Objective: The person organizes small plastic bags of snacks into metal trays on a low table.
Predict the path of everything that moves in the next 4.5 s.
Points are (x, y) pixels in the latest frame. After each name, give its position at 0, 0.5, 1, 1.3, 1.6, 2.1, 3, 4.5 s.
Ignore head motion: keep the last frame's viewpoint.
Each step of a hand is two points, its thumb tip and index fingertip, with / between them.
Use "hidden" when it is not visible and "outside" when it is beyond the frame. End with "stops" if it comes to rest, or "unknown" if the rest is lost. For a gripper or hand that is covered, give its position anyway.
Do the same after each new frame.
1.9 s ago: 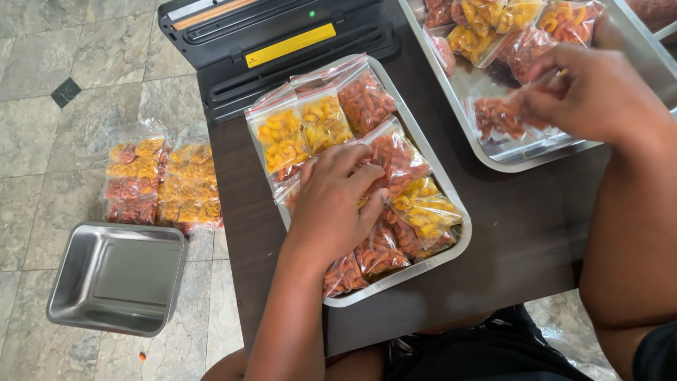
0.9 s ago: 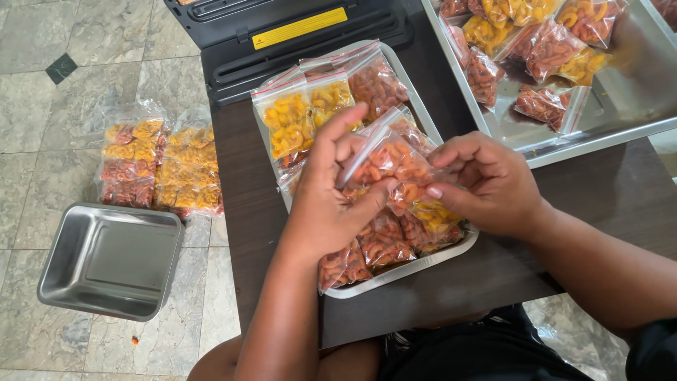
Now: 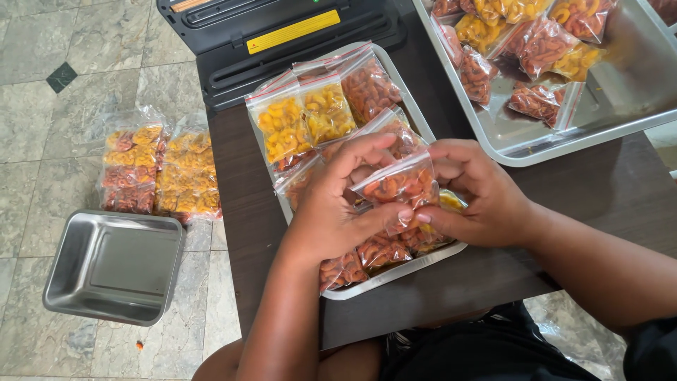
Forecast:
small zip bag of red-orange snacks: (401, 190) (404, 181) (409, 184) (406, 183) (393, 183) (385, 177) (388, 182) (388, 167)
left hand: (407, 213)/(389, 143) (388, 208)/(389, 173) (383, 203)/(389, 167) (404, 205)/(397, 176) (382, 199)/(384, 171) (373, 190)/(370, 164) (379, 190)/(370, 159) (354, 196)/(369, 164)
right hand: (425, 221)/(426, 155) (442, 200)/(434, 154) (437, 199)/(432, 165) (435, 195)/(438, 177) (444, 188)/(443, 182) (443, 186)/(443, 175) (444, 190)/(446, 164) (444, 177)/(430, 151)

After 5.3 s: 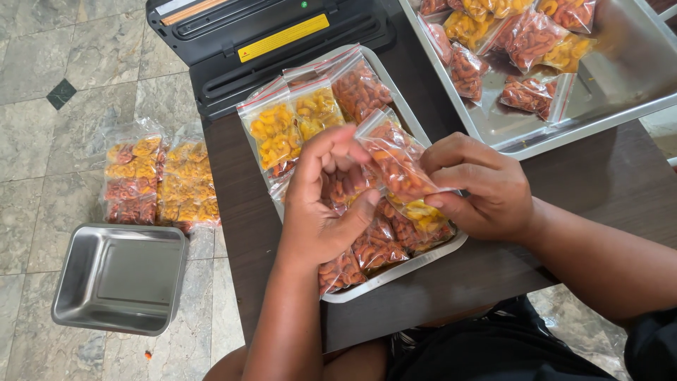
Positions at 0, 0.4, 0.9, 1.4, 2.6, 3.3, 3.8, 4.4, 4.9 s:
small zip bag of red-orange snacks: (399, 165) (395, 179) (391, 200) (395, 199) (395, 163) (400, 176) (395, 182) (405, 172) (391, 187)
left hand: (376, 194)/(355, 140) (397, 199)/(381, 149) (381, 183)/(372, 157) (405, 266)/(393, 170) (364, 200)/(376, 150) (385, 184)/(376, 162) (358, 170)/(361, 155) (386, 185)/(369, 160) (383, 193)/(370, 181)
right hand: (430, 194)/(431, 183) (431, 192)/(434, 174) (436, 178)/(413, 166) (433, 180)/(436, 171) (438, 173)/(438, 158) (454, 171)/(480, 148) (440, 168)/(435, 155) (443, 175)/(441, 170) (432, 201)/(428, 173)

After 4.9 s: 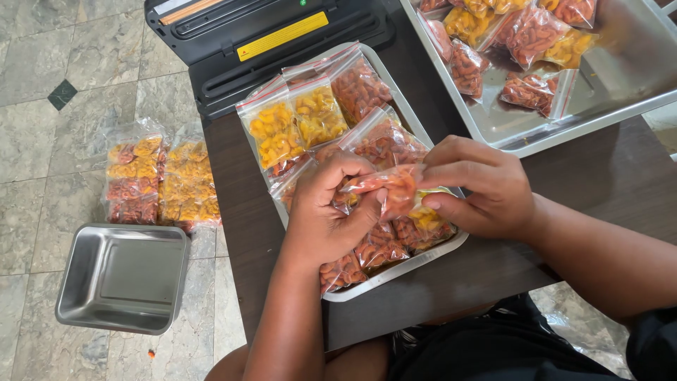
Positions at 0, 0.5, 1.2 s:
small zip bag of red-orange snacks: (389, 186) (400, 197) (401, 187)
left hand: (381, 192)/(368, 180) (407, 215)/(402, 187) (399, 207)/(391, 176)
right hand: (430, 200)/(426, 172) (417, 214)/(419, 178) (433, 198)/(438, 159)

